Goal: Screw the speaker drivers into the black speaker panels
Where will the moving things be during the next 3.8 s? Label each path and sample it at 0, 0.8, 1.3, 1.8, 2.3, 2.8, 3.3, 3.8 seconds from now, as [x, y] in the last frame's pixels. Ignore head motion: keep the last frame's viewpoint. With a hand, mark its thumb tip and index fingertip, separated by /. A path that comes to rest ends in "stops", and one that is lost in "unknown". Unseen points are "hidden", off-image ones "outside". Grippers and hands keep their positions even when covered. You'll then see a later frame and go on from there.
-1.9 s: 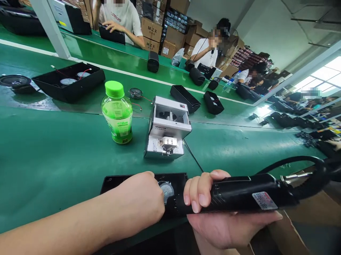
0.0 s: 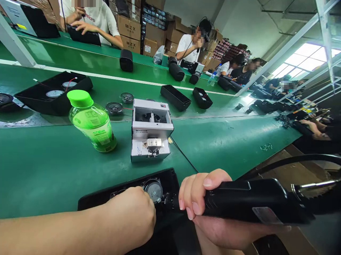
black electric screwdriver: [234, 200] [224, 190] [220, 185] [224, 181] [221, 182] [252, 187] [268, 206] [267, 220]
left hand: [137, 225]/[137, 221] [134, 226]/[136, 224] [145, 211]/[140, 215] [147, 128]/[149, 138] [156, 198]/[150, 206] [152, 202]/[158, 205] [162, 226]/[163, 220] [159, 229]/[157, 233]
right hand: [319, 230]/[209, 188] [298, 218]/[202, 180] [276, 214]/[197, 177] [273, 203]/[197, 173] [286, 208]/[201, 174] [335, 204]/[237, 177] outside/[275, 204] outside/[270, 221]

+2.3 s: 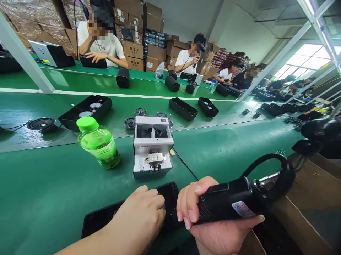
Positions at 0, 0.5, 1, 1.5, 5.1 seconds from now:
black electric screwdriver: [221, 203] [252, 210] [266, 236] [264, 253] [177, 123]
left hand: [160, 216]/[154, 225] [155, 222]/[161, 226] [165, 251]/[166, 244] outside unknown
right hand: [292, 236]/[200, 194] outside/[234, 200] outside/[267, 237] unknown

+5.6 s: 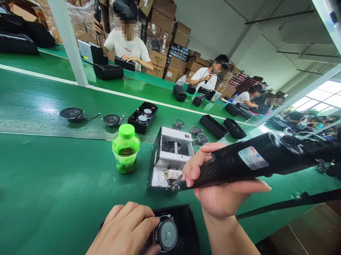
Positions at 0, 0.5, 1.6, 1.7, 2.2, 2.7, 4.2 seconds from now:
black electric screwdriver: [234, 162] [235, 165] outside outside outside [170, 248] outside
right hand: [288, 191]/[204, 150] [298, 201]/[203, 155] outside outside [202, 254]/outside [187, 249]/[162, 211] [213, 240]/outside

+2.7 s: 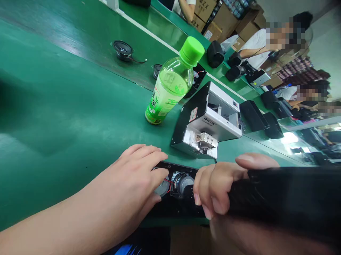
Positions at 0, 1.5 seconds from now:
black electric screwdriver: [266, 198] [283, 231]

